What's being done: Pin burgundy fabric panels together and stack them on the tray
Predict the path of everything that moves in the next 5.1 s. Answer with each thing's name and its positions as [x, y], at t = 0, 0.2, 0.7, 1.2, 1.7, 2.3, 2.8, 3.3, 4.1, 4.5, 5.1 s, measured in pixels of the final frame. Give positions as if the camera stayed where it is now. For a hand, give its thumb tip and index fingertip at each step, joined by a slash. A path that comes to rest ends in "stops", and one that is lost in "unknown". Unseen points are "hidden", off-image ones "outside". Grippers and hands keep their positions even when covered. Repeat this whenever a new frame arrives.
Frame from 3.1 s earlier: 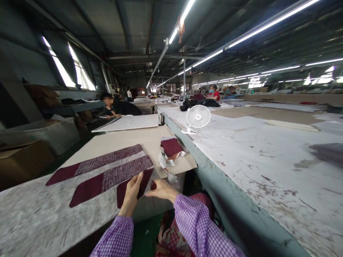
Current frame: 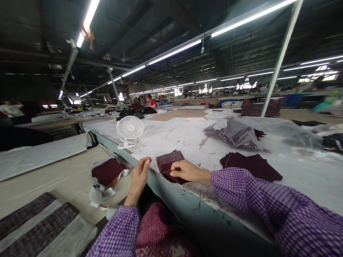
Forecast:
burgundy fabric panel: [173, 169] [175, 168] [178, 169] [199, 141] [203, 194] [206, 191] [206, 192] [206, 193] [205, 193] [201, 193] [209, 194]
left hand: [150, 160]/[151, 159] [155, 163]/[156, 166] [171, 171]/[172, 175] [173, 153]/[181, 159] [193, 179]/[187, 165] [200, 171]/[200, 170] [198, 172]/[200, 168] [198, 172]/[203, 170] [199, 175]/[202, 174] [193, 173]/[196, 173] [191, 177]/[194, 178]
right hand: [171, 174]/[174, 175] [174, 169]/[176, 171] [176, 162]/[178, 163] [200, 144]/[200, 144] [203, 176]/[195, 161] [208, 181]/[195, 160] [212, 175]/[209, 174] [214, 176]/[211, 177] [214, 176]/[203, 172] [212, 169]/[201, 166] [211, 172]/[202, 173]

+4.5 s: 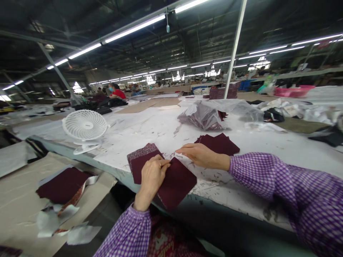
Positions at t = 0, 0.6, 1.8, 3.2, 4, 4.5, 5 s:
burgundy fabric panel: [175, 183] [183, 181] [181, 183] [214, 147] [218, 144] stops
burgundy fabric panel: hidden hidden hidden hidden hidden [130, 180] [173, 180]
left hand: [168, 163]/[172, 162] [166, 167]/[170, 167] [159, 173]/[161, 177] [155, 168]/[158, 170] unknown
right hand: [186, 154]/[175, 154] [185, 158]/[178, 161] [181, 163]/[164, 171] [214, 139]/[211, 138] [155, 161]/[154, 162] [162, 146]/[159, 150] [170, 173]/[162, 151]

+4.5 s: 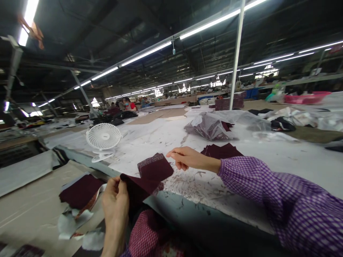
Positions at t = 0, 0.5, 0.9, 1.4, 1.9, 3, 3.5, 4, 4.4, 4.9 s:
burgundy fabric panel: [140, 188] [181, 188] [183, 192] [185, 189] [186, 189] [184, 190] [182, 190] [182, 191] [181, 192] [182, 189]
left hand: [126, 178]/[126, 179] [174, 204]/[176, 197] [175, 167]/[175, 167] [175, 169]/[178, 166] [176, 169]/[181, 172] [169, 177]/[173, 179] [162, 183]/[164, 182] [157, 189]/[161, 189] [159, 184]/[160, 183] [155, 187]/[157, 181]
right hand: [169, 156]/[167, 160] [177, 181]/[169, 161] [183, 180]/[173, 157] [188, 170]/[183, 171] [187, 171]/[183, 170] [188, 171]/[176, 174] [186, 174]/[170, 177] [182, 175]/[164, 184] [178, 178]/[163, 183] [177, 176]/[175, 171]

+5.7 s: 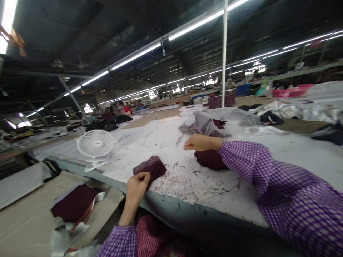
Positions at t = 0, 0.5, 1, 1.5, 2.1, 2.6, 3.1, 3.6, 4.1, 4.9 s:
burgundy fabric panel: [150, 170] [145, 173] [120, 185] [176, 191] [178, 189] [179, 189] [179, 189] [178, 188] [178, 189] [176, 189]
left hand: [150, 174]/[151, 176] [132, 173]/[131, 173] [121, 182]/[120, 182] [166, 176]/[168, 172] [172, 168]/[176, 167] [173, 169]/[177, 169] [173, 168]/[177, 170] [169, 171]/[174, 173] [162, 178]/[166, 178] [152, 182]/[155, 184]
right hand: [187, 148]/[188, 152] [159, 172]/[161, 171] [156, 164]/[155, 166] [180, 176]/[170, 160] [183, 165]/[181, 167] [181, 165]/[176, 166] [181, 166]/[175, 167] [184, 168]/[176, 169] [184, 169]/[174, 172] [173, 173]/[159, 181]

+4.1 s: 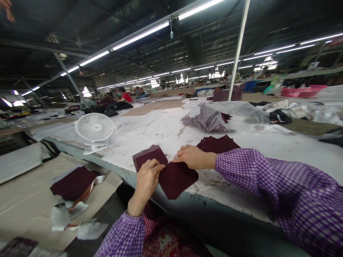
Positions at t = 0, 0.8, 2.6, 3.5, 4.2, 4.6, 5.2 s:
burgundy fabric panel: [177, 178] [175, 180] [220, 144] stops
burgundy fabric panel: hidden hidden [101, 166] [185, 174] [180, 176] stops
left hand: [162, 167]/[166, 167] [151, 170]/[154, 173] [96, 168]/[91, 169] [174, 169]/[174, 170] [173, 159]/[176, 156] [173, 159]/[179, 158] [173, 160]/[178, 160]
right hand: [184, 161]/[174, 163] [174, 163]/[159, 169] unknown

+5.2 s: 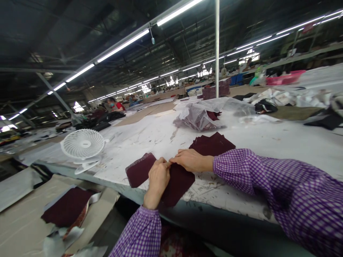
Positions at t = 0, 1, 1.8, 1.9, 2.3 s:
burgundy fabric panel: [177, 183] [174, 184] [174, 184] [176, 183] [208, 149]
left hand: [167, 166]/[173, 166] [152, 179]/[156, 180] [150, 174]/[152, 171] [150, 173]/[151, 172] [147, 174]/[150, 175]
right hand: [180, 163]/[173, 165] [172, 170]/[159, 177] [163, 176]/[159, 170] [166, 173]/[165, 168] [201, 136]/[200, 136]

